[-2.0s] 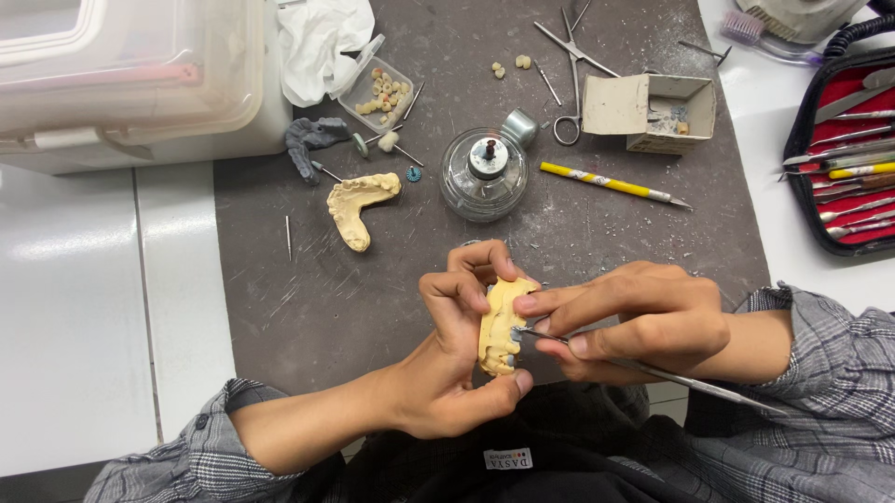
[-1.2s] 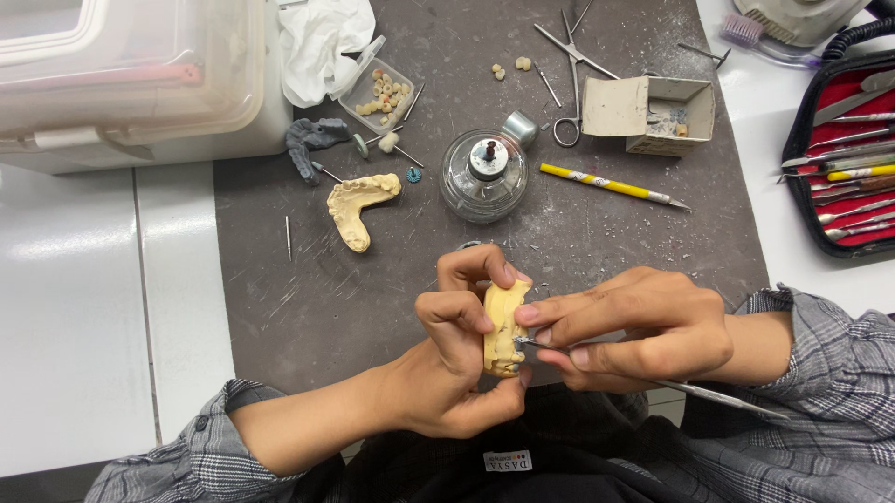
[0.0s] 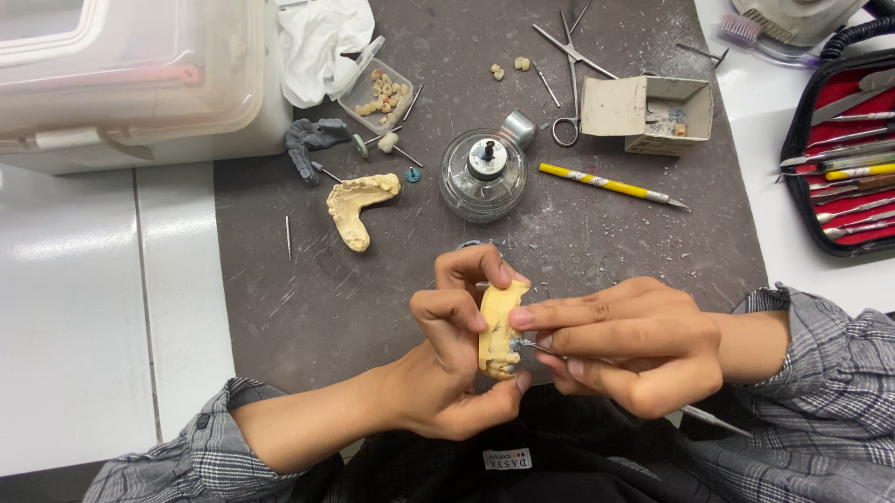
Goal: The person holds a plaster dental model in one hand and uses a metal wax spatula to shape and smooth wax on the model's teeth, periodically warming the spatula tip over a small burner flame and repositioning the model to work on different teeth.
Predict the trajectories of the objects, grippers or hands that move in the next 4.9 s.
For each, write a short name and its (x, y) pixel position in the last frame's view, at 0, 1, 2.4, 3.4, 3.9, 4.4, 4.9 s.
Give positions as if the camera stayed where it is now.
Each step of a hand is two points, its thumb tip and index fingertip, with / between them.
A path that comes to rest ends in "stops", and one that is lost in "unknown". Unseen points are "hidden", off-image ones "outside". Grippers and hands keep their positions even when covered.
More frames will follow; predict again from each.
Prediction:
yellow plaster dental model with blue wax teeth: (501, 330) (537, 337) (511, 296) (515, 279) (513, 280) (516, 276) (520, 274)
metal wax spatula: (636, 387) (620, 269) (607, 254) stops
purple toothbrush: (773, 46) (773, 46) (735, 77) (649, 219) (634, 246) (626, 251) (664, 229)
left hand: (522, 374)/(478, 319) (539, 323)/(547, 307) (490, 278)/(528, 257) (491, 267)/(528, 230) (498, 270)/(533, 232) (496, 258)/(538, 233) (496, 252)/(528, 220)
right hand: (561, 360)/(563, 340) (608, 299)/(658, 285) (741, 89)/(743, 85) (593, 235)/(582, 230) (574, 270)/(558, 264) (577, 265)/(556, 263) (610, 242)/(601, 234)

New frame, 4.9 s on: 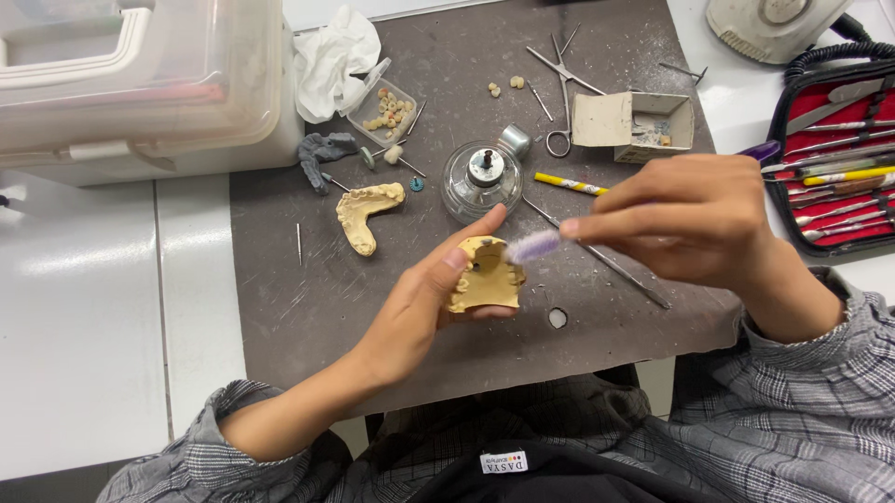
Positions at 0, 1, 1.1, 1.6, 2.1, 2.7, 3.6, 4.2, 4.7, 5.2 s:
yellow plaster dental model with blue wax teeth: (485, 275) (480, 302) (471, 294) (473, 301) (440, 281) (455, 285) (476, 310) (478, 323) stops
metal wax spatula: (596, 253) (596, 253) (596, 253) (596, 253) (596, 253) (616, 238) (657, 291) (649, 272) (650, 277) (655, 289)
purple toothbrush: (646, 200) (553, 262) (562, 259) (553, 255) (669, 185) (645, 204) stops
yellow craft knife: (598, 190) (598, 190) (598, 190) (598, 190) (604, 189) (600, 163) stops
left hand: (452, 248)/(497, 214) (471, 255)/(506, 275) (453, 245)/(494, 267) (467, 256)/(502, 275) (404, 268)/(459, 259) (434, 269)/(467, 253) (471, 298)/(491, 286) (481, 315)/(498, 302) stops
right hand: (591, 237)/(577, 225) (549, 292)/(527, 285) (555, 291)/(532, 283) (549, 281)/(529, 272) (650, 196)/(643, 173) (608, 257)/(619, 235) (562, 315)/(612, 276) (574, 311)/(617, 268) (568, 313)/(614, 271) (568, 321)/(618, 270)

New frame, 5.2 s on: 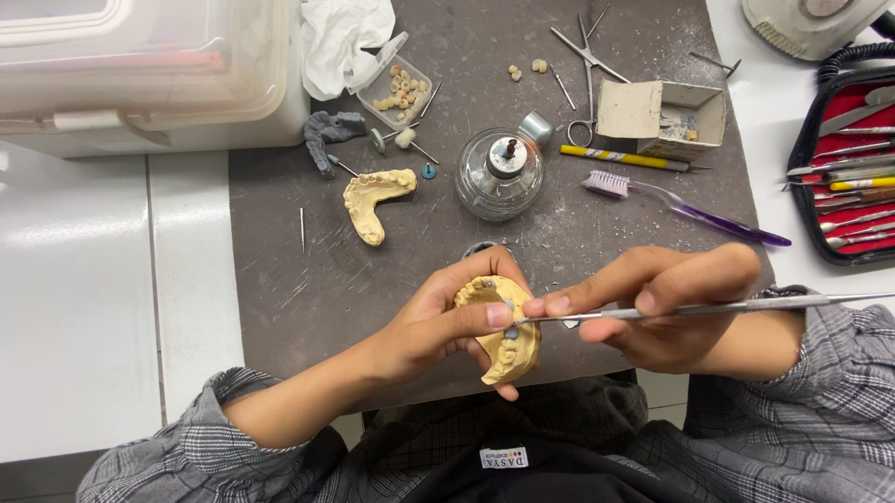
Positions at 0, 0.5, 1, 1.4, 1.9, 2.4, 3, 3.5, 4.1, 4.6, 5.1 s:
yellow plaster dental model with blue wax teeth: (501, 326) (504, 329) (508, 334) (508, 333) (509, 339) (503, 329) (500, 326) (498, 327) (497, 323) (496, 316) (490, 310)
metal wax spatula: (710, 307) (712, 296) (716, 279) (718, 324) (718, 357) (720, 348) (700, 388) (697, 376) (693, 377) (683, 367) (667, 363)
left hand: (502, 311)/(523, 303) (508, 312)/(522, 309) (512, 320)/(528, 313) (513, 320)/(530, 313) (513, 321)/(529, 317) (526, 391)/(530, 295) (528, 392)/(525, 294) (529, 395)/(524, 297) (529, 385)/(522, 294) (527, 377)/(521, 289) (518, 369)/(505, 270)
right hand: (597, 329)/(656, 278) (602, 313)/(657, 272) (610, 304)/(660, 266) (596, 341)/(656, 300) (598, 356)/(665, 323) (609, 342)/(651, 327) (583, 369)/(592, 353) (585, 368)/(636, 358) (589, 373)/(594, 344) (592, 356)/(581, 330) (574, 359)/(586, 342)

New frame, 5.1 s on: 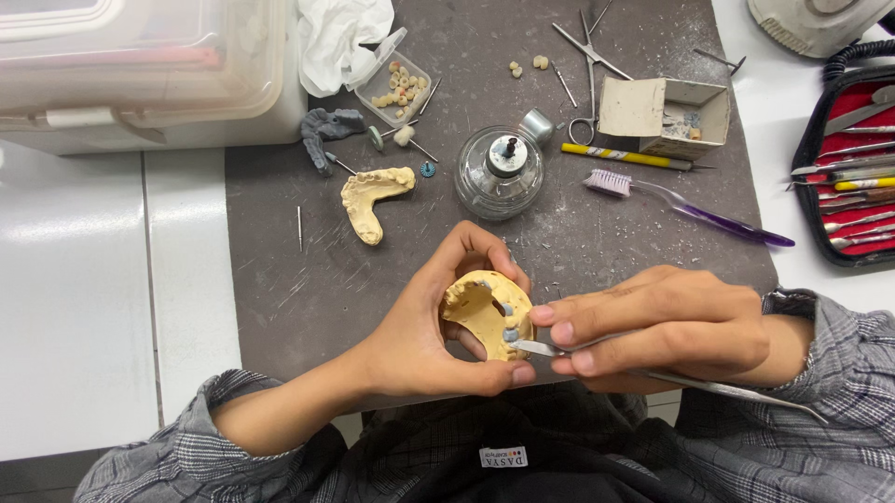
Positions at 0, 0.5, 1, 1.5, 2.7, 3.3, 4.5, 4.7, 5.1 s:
yellow plaster dental model with blue wax teeth: (488, 314) (487, 316) (489, 316) (486, 273) (481, 295) (486, 285) (497, 284) (496, 283) (503, 288)
metal wax spatula: (668, 377) (662, 380) (665, 384) (686, 310) (672, 340) (686, 295) (687, 301) (696, 297) (708, 302)
left hand: (517, 374)/(503, 273) (522, 376)/(503, 276) (518, 374)/(503, 278) (517, 335)/(504, 227) (529, 347)/(488, 244) (508, 332)/(499, 220) (526, 328)/(514, 227) (535, 335)/(515, 224) (532, 331)/(521, 235)
right hand: (573, 366)/(585, 349) (569, 363)/(578, 349) (576, 366)/(585, 356) (587, 279)/(616, 266) (569, 302)/(582, 295) (581, 311)/(592, 289) (562, 298)/(582, 283) (572, 293)/(590, 280) (567, 293)/(588, 283)

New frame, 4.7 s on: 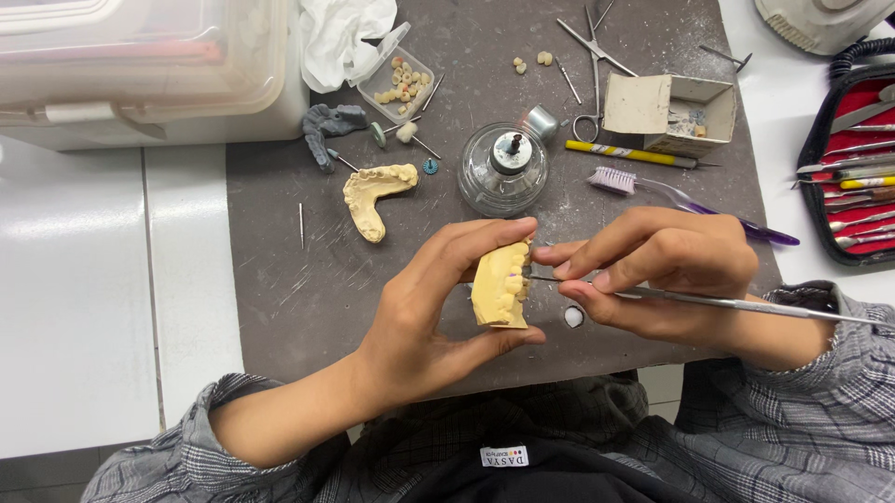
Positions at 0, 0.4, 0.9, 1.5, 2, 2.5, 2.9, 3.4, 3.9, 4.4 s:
yellow plaster dental model with blue wax teeth: (501, 285) (508, 290) (504, 295) (504, 300) (507, 295) (511, 297) (510, 309) (497, 296) (485, 274) (457, 256)
metal wax spatula: (703, 300) (717, 305) (717, 284) (717, 291) (722, 314) (721, 331) (726, 324) (705, 336) (732, 275) (674, 206)
left hand: (540, 338)/(520, 226) (536, 334)/(526, 237) (539, 341)/(524, 238) (540, 337)/(524, 240) (548, 359)/(528, 232) (543, 348)/(531, 239) (547, 359)/(534, 249) (545, 366)/(514, 245) (522, 332)/(511, 230) (506, 298)/(485, 217)
right hand: (577, 295)/(596, 282) (572, 295)/(594, 285) (576, 287)/(606, 278) (579, 295)/(604, 289) (583, 298)/(602, 284) (576, 306)/(593, 296) (588, 305)/(611, 295) (582, 319)/(606, 307) (610, 240)/(637, 224) (603, 174)/(630, 159)

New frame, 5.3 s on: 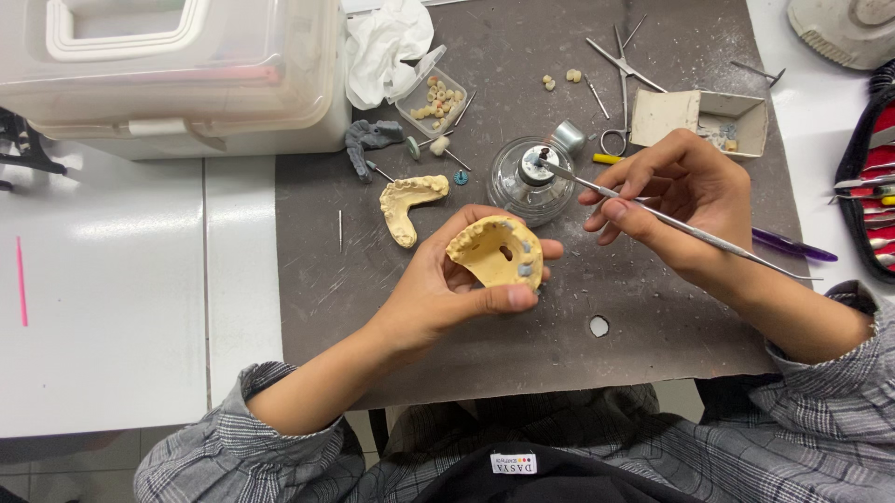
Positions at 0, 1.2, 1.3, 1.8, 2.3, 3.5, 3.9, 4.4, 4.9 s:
yellow plaster dental model with blue wax teeth: (496, 254) (504, 281) (504, 281) (505, 284) (499, 278) (494, 274) (491, 270) (495, 270) (502, 276)
metal wax spatula: (677, 224) (674, 217) (674, 217) (679, 212) (678, 204) (673, 217) (666, 218) (682, 165) (690, 224)
left hand: (527, 295)/(523, 227) (514, 268)/(530, 250) (515, 266)/(532, 252) (513, 270)/(534, 256) (508, 260)/(526, 247) (500, 254)/(520, 246) (497, 251)/(516, 244) (502, 250)/(522, 242) (512, 259)/(532, 247)
right hand: (615, 202)/(631, 186) (616, 198)/(629, 184) (614, 198)/(630, 185) (621, 189)/(637, 173) (623, 184)/(640, 164) (603, 256)/(621, 245) (603, 255)/(616, 246) (647, 157)/(668, 149) (620, 241)/(618, 224)

